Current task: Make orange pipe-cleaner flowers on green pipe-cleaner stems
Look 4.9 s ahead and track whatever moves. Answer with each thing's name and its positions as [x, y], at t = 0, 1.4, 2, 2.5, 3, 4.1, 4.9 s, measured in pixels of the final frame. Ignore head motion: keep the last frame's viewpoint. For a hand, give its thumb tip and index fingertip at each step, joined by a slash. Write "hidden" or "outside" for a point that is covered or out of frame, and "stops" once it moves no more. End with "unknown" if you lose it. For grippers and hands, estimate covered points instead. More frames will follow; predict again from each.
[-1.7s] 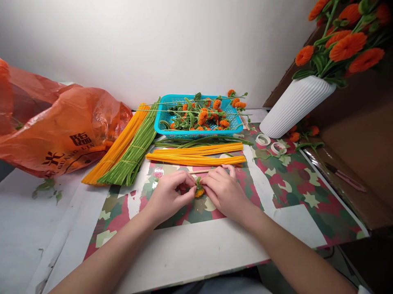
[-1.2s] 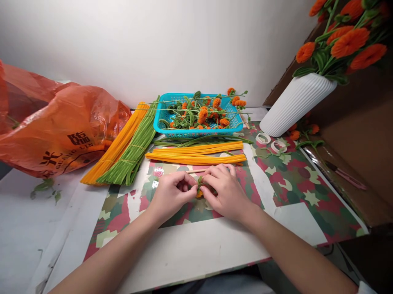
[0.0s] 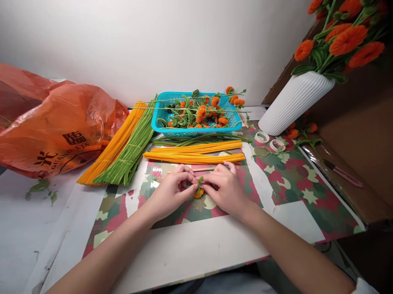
orange pipe-cleaner flower with green stem: [199, 190] [201, 188] [197, 182] [197, 183] [200, 185] [196, 188] [193, 206]
left hand: [198, 184]/[197, 189] [200, 185]/[202, 186] [202, 188]/[198, 176] [203, 189]/[199, 178] [199, 177]/[200, 175] [201, 187]/[197, 188] [200, 199]/[194, 203]
right hand: [202, 183]/[201, 186] [203, 180]/[202, 184] [205, 179]/[204, 180] [205, 181]/[204, 181] [207, 177]/[204, 183] [204, 185]/[205, 191] [199, 194]/[198, 197]

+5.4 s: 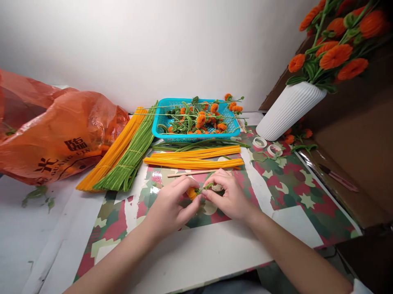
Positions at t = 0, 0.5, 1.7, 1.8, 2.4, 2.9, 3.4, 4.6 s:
orange pipe-cleaner flower with green stem: [194, 194] [193, 203] [191, 198] [192, 198] [198, 205] [193, 217] [190, 200] [198, 213]
left hand: [199, 197]/[202, 194] [199, 197]/[196, 203] [202, 196]/[199, 199] [201, 196]/[199, 198] [204, 196]/[202, 204] [201, 207]/[199, 215] [202, 197]/[200, 203] [203, 207]/[202, 215]
right hand: [203, 190]/[204, 193] [200, 193]/[199, 196] [202, 193]/[202, 196] [201, 192]/[203, 195] [202, 192]/[204, 197] [203, 199]/[201, 202] [201, 193]/[203, 196] [201, 202]/[203, 204]

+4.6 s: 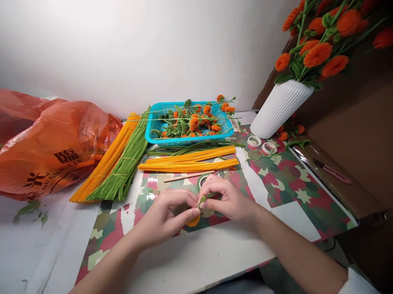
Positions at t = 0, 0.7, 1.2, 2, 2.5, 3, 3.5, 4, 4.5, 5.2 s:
orange pipe-cleaner flower with green stem: [195, 217] [193, 213] [188, 210] [186, 215] [189, 236] [184, 222] [187, 227] [185, 223] [176, 205] [177, 211]
left hand: [199, 210]/[199, 218] [200, 205]/[198, 217] [201, 200]/[200, 206] [199, 208]/[196, 216] [202, 216]/[201, 233] [198, 205]/[197, 222] [198, 206]/[197, 223] [198, 205]/[197, 220] [192, 201]/[189, 211] [192, 201]/[192, 211]
right hand: [198, 205]/[200, 207] [198, 200]/[201, 203] [199, 195]/[204, 199] [200, 200]/[202, 204] [199, 208]/[202, 211] [198, 202]/[199, 205] [197, 201]/[200, 204] [197, 201]/[199, 206] [198, 198]/[198, 202] [201, 198]/[202, 203]

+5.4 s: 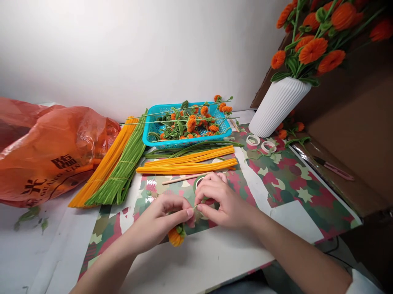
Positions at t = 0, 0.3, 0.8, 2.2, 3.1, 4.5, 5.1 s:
orange pipe-cleaner flower with green stem: [177, 234] [175, 211] [181, 233] [180, 233] [175, 212] [194, 193] [196, 194]
left hand: [195, 209]/[191, 227] [195, 207]/[191, 218] [197, 211]/[194, 226] [190, 201]/[192, 209] [180, 183]/[181, 190] [192, 198]/[195, 186] [190, 201]/[199, 198]
right hand: [199, 205]/[201, 209] [199, 203]/[200, 207] [198, 205]/[199, 212] [197, 199]/[203, 210] [198, 198]/[189, 202] [202, 196]/[204, 201] [203, 199]/[212, 209]

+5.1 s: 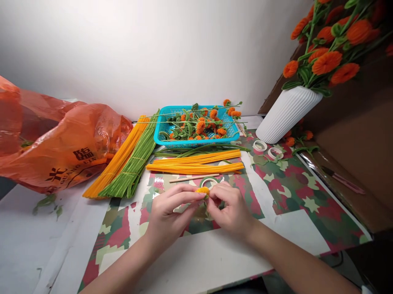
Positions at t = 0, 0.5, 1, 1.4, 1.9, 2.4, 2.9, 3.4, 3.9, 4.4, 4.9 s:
orange pipe-cleaner flower with green stem: [203, 194] [201, 197] [203, 196] [202, 194] [200, 190] [201, 188] [199, 193] [199, 190] [200, 191] [201, 193] [196, 188]
left hand: [197, 200]/[207, 198] [200, 198]/[206, 194] [202, 202]/[205, 204] [200, 200]/[200, 202] [199, 192]/[198, 184] [200, 193]/[199, 187] [198, 197]/[199, 198] [194, 197]/[198, 200] [199, 193]/[197, 196] [201, 194]/[198, 196] [193, 186]/[190, 191]
right hand: [210, 199]/[218, 209] [206, 197]/[208, 202] [209, 199]/[217, 211] [208, 196]/[216, 208] [205, 199]/[212, 203] [206, 192]/[208, 202] [206, 200]/[209, 209] [205, 197]/[206, 204] [206, 198]/[209, 206] [204, 200]/[197, 203] [195, 201]/[205, 203]

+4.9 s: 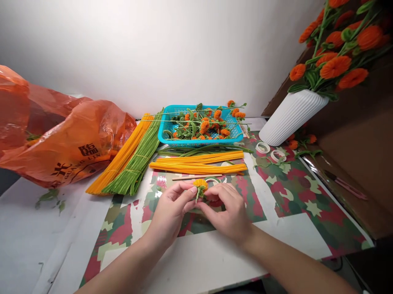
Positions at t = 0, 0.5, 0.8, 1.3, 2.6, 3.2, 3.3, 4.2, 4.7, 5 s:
left hand: [198, 186]/[194, 191] [202, 190]/[196, 195] [202, 193]/[196, 198] [198, 194]/[198, 201] [199, 191]/[196, 198] [201, 200]/[204, 207] [200, 196]/[200, 202] [203, 191]/[202, 191] [202, 195]/[204, 195] [208, 194]/[205, 197]
right hand: [199, 201]/[208, 203] [208, 193]/[207, 192] [209, 193]/[207, 195] [209, 192]/[207, 197] [209, 192]/[204, 196] [207, 198]/[205, 198] [206, 194]/[206, 197] [209, 188]/[209, 192] [210, 193]/[208, 199] [209, 192]/[208, 195]

